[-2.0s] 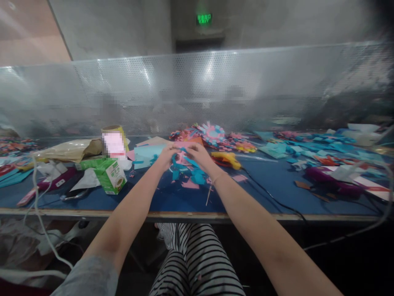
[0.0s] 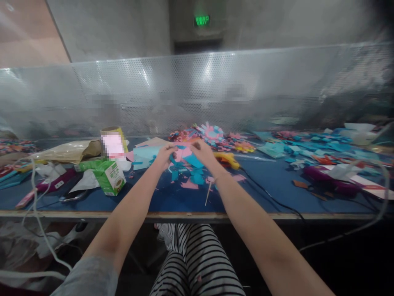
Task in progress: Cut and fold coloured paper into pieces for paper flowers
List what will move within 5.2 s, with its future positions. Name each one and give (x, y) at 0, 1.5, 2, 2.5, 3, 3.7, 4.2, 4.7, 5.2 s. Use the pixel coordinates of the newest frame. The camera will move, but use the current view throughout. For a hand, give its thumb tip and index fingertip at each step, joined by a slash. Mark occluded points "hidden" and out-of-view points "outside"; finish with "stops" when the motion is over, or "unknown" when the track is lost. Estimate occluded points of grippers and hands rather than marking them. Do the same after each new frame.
blue paper flower cutout: (180, 149) (182, 151) (182, 151) (182, 151) (182, 150) (202, 148) (203, 146) (196, 151) (189, 153)
left hand: (179, 148)/(176, 148) (180, 150)/(181, 149) (181, 151)/(183, 150) (182, 151)/(186, 149) (182, 151)/(185, 145) (158, 143)/(157, 142) (166, 145)/(164, 145) (176, 149)/(174, 150) (181, 151)/(177, 154)
right hand: (192, 146)/(193, 147) (189, 149)/(189, 151) (186, 151)/(188, 145) (186, 151)/(187, 145) (188, 150)/(189, 145) (206, 142)/(209, 138) (209, 141)/(212, 137) (200, 145)/(202, 142) (192, 149)/(194, 145)

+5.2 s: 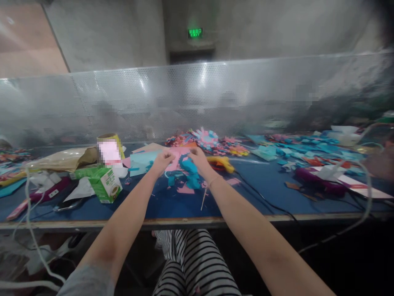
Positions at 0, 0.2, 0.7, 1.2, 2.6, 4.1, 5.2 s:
blue paper flower cutout: (184, 158) (183, 158) (183, 158) (182, 160) (179, 161) (210, 141) (180, 154)
left hand: (176, 157)/(173, 159) (174, 155)/(170, 159) (177, 158)/(177, 157) (176, 160)/(171, 161) (177, 154)/(177, 156) (152, 163)/(156, 160) (179, 157)/(177, 156)
right hand: (188, 155)/(189, 151) (187, 155)/(189, 151) (187, 155)/(189, 151) (187, 156)/(187, 151) (183, 157)/(185, 152) (219, 137)/(225, 136) (183, 156)/(185, 150)

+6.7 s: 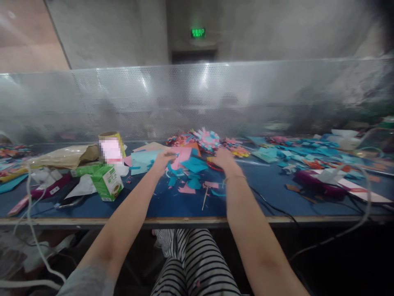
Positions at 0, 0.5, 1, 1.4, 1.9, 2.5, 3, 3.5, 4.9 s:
yellow hot glue gun: (215, 163) (220, 163) (210, 145) (195, 148) (195, 149) (194, 149) (194, 148) (215, 159) (223, 164)
blue paper flower cutout: (172, 168) (172, 167) (172, 168) (173, 169) (172, 169) (172, 169) (172, 169) (151, 154) (150, 153)
left hand: (178, 156)/(175, 154) (175, 157)/(173, 155) (176, 158)/(173, 156) (176, 158)/(174, 156) (175, 159)/(173, 156) (176, 159)/(173, 156) (175, 159)/(172, 156) (145, 146)/(142, 146) (142, 147)/(139, 147)

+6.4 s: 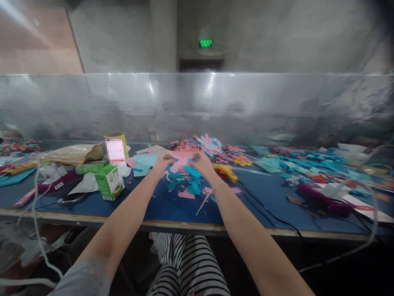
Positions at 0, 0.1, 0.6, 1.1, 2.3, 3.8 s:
blue paper flower cutout: (182, 169) (182, 169) (180, 167) (181, 165) (182, 162) (182, 161)
right hand: (188, 162)/(193, 156) (188, 164)/(192, 158) (187, 164)/(187, 160) (184, 162)/(185, 163) (184, 161)/(187, 160) (185, 161)/(188, 160)

